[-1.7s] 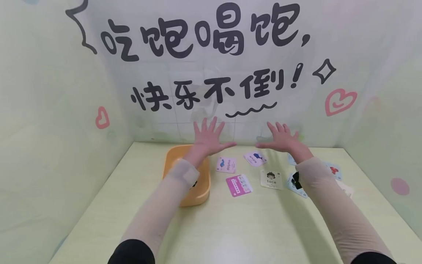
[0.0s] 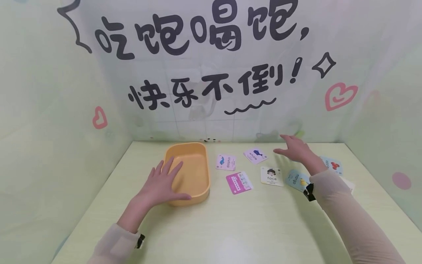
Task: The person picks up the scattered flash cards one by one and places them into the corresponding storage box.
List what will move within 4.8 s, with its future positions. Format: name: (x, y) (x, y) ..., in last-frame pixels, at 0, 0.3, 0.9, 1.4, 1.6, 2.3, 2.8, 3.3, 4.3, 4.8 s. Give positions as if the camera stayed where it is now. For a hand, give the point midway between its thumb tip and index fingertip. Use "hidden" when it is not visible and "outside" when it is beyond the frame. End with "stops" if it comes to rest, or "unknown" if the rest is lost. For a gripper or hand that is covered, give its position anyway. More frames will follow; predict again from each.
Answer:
orange plastic storage box: (188, 174) (188, 174) (187, 166) stops
white arm flash card: (347, 186) (347, 186) (347, 186) (347, 186) (347, 186) (347, 186) (347, 186) (347, 186) (333, 180) (327, 175)
left hand: (180, 179) (177, 180) (180, 171) (176, 163) (176, 164) unknown

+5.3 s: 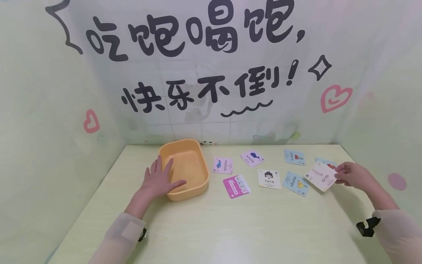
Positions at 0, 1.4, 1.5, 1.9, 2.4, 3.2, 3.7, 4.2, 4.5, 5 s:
white arm flash card: (322, 176) (227, 159) (221, 159) (204, 160) (197, 174) (189, 181) stops
right hand: (330, 174) (232, 155) (226, 155) (209, 156) (199, 164) (213, 165) (226, 165) (243, 166) (256, 167) (277, 169)

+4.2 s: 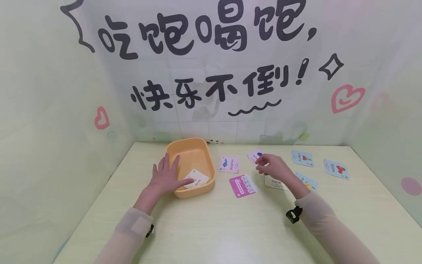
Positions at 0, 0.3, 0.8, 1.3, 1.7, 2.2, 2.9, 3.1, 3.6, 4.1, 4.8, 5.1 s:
blue mango flash card: (305, 183) (305, 183) (305, 183) (305, 183) (305, 183) (303, 184) (303, 182) (302, 183) (300, 177) (293, 167) (265, 159) (248, 158)
right hand: (250, 166) (263, 167) (285, 169) (300, 172) (303, 179) (303, 186) (305, 179) (305, 179) (306, 172) (297, 164) (268, 154) (252, 153)

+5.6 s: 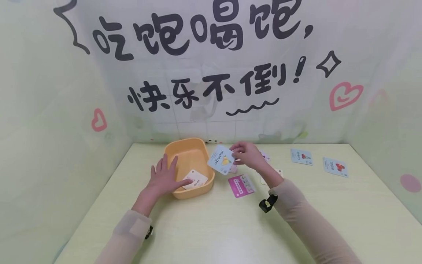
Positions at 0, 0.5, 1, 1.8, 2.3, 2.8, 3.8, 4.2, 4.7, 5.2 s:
blue mango flash card: (222, 159) (210, 164) (204, 168) (205, 172) (196, 180) stops
right hand: (226, 153) (213, 156) (206, 158) (207, 160) (214, 160) (227, 159) (258, 162) (266, 165) (269, 177) (270, 177)

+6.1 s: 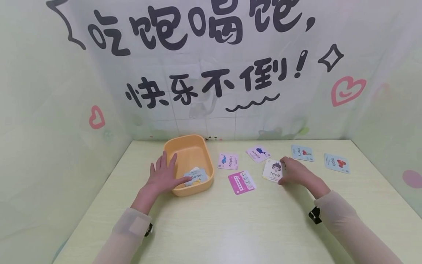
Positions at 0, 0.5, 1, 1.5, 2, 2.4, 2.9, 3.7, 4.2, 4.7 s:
white face flash card: (274, 170) (274, 170) (274, 169) (270, 170) (263, 165) (255, 161) (240, 155) (211, 160) (191, 175) (191, 175)
right hand: (273, 171) (273, 171) (273, 167) (271, 166) (265, 160) (256, 156) (241, 151) (212, 153) (212, 157) (252, 151)

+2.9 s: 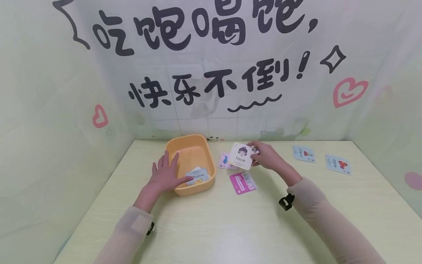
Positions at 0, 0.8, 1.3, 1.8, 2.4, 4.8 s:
white face flash card: (241, 155) (212, 160) (193, 175) stops
blue apple flash card: (338, 164) (338, 164) (338, 164) (338, 164) (338, 164) (312, 157)
right hand: (243, 151) (214, 153) (214, 157) (254, 151) (316, 153) (315, 155)

